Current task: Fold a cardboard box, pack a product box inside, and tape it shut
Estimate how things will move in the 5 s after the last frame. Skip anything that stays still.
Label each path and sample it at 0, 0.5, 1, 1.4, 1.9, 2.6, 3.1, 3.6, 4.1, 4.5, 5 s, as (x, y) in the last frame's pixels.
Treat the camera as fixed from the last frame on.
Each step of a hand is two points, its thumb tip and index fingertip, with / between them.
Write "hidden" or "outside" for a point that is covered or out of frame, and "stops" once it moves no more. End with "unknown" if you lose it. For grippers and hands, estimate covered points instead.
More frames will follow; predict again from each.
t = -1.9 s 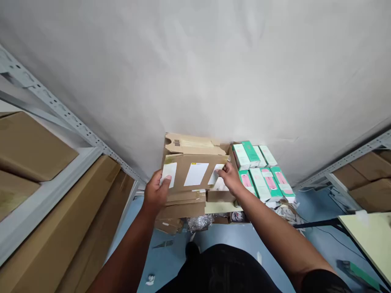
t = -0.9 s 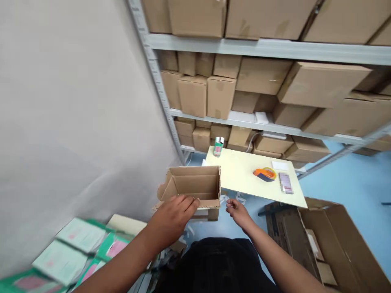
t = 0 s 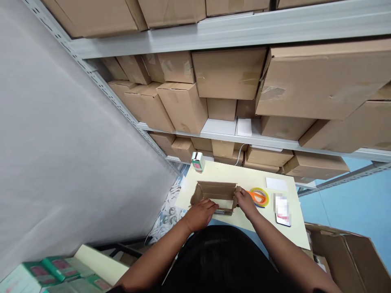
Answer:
small brown cardboard shipping box: (216, 197) (210, 196) (213, 191) (216, 195) (215, 196) (217, 197) (212, 200) (214, 199) (215, 199) (209, 202) (205, 200)
orange and blue tape dispenser: (259, 197) (259, 197) (259, 197) (259, 197) (259, 197) (259, 197) (259, 197) (255, 198) (255, 198) (224, 197) (220, 197)
left hand: (213, 213)/(221, 209) (194, 193)/(195, 183) (202, 182)/(198, 174) (202, 182)/(205, 180) (202, 186)/(202, 186) (203, 189)/(203, 180) (199, 190)/(200, 181) (204, 195)/(210, 191) (207, 195)/(213, 193) (205, 192)/(210, 192) (201, 186)/(203, 192)
right hand: (235, 191)/(233, 193) (228, 186)/(232, 183) (226, 192)/(225, 190) (230, 201)/(232, 194) (230, 198)/(231, 195) (231, 200)/(232, 196) (226, 201)/(224, 194) (251, 203)/(255, 198) (252, 201)/(254, 200) (218, 197)/(226, 199) (213, 196)/(221, 198)

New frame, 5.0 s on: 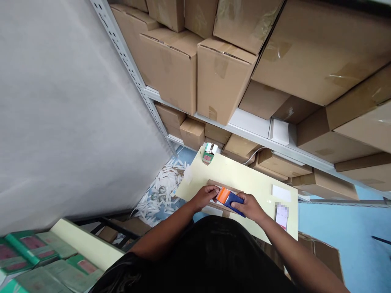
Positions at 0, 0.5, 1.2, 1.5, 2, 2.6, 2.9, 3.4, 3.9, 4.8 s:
small brown cardboard shipping box: (219, 203) (220, 205) (228, 213) (229, 213) (221, 207) (229, 209) (233, 211) (233, 209) (235, 199) (235, 198)
orange and blue tape dispenser: (230, 199) (228, 200) (229, 203) (228, 203) (234, 206) (236, 203) (237, 204) (241, 205) (269, 209) (263, 215)
left hand: (220, 190)/(219, 195) (219, 190)/(216, 195) (206, 195)/(206, 199) (213, 198)/(212, 202) (215, 200)/(215, 202) (224, 216)/(223, 186) (227, 219)/(231, 190) (227, 217)/(232, 192) (216, 209)/(222, 186) (215, 210)/(222, 185)
right hand: (231, 203)/(236, 205) (229, 203)/(234, 203) (228, 204)/(235, 205) (227, 203)/(234, 204) (233, 208)/(240, 207) (235, 203)/(242, 204) (235, 203)/(243, 205) (237, 206)/(246, 206) (269, 210)/(277, 213) (261, 207)/(266, 220)

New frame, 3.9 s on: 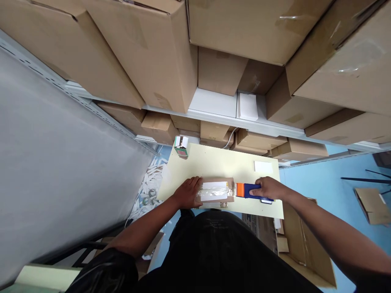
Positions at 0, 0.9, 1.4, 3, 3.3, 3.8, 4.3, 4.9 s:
small brown cardboard shipping box: (214, 192) (215, 190) (216, 189) (218, 186) (216, 193) (213, 199) (220, 207) (197, 278)
orange and blue tape dispenser: (251, 191) (249, 196) (246, 183) stops
left hand: (201, 204)/(203, 179) (200, 205)/(203, 179) (199, 189)/(192, 176) (197, 190)/(196, 185) (193, 186)/(193, 192) (196, 198)/(195, 183) (198, 202)/(195, 190) (175, 279)/(167, 258)
right hand: (250, 193)/(258, 193) (245, 189)/(252, 199) (240, 186)/(244, 187) (235, 195)/(234, 187) (237, 192)/(232, 192) (229, 204)/(229, 198) unknown

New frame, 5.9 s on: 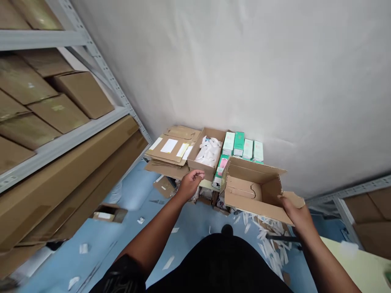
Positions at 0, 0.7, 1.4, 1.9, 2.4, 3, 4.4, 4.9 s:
small brown cardboard shipping box: (255, 190) (238, 167) (230, 165) (231, 164) (235, 168) (344, 234) outside outside
small white packet: hidden hidden hidden (199, 125) (235, 167) (306, 219) outside outside
left hand: (204, 175)/(204, 174) (205, 160)/(204, 157) unknown
right hand: (279, 196)/(278, 196) (257, 166)/(256, 168) (251, 173)/(253, 178) (253, 170)/(253, 174) (256, 178)/(256, 182) (367, 267)/(357, 264) unknown

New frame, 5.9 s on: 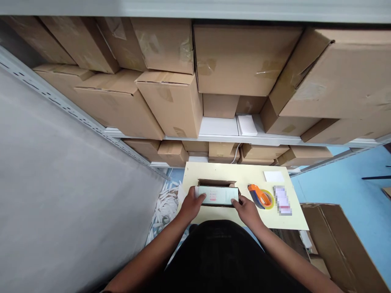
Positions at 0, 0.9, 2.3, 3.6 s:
small brown cardboard shipping box: (216, 186) (217, 196) stops
left hand: (203, 194)/(201, 191) (201, 198)/(201, 200) (203, 203)/(201, 192) (207, 197)/(211, 191)
right hand: (233, 199)/(235, 205) (232, 201)/(233, 202) (233, 198)/(236, 196) (259, 200)/(261, 200)

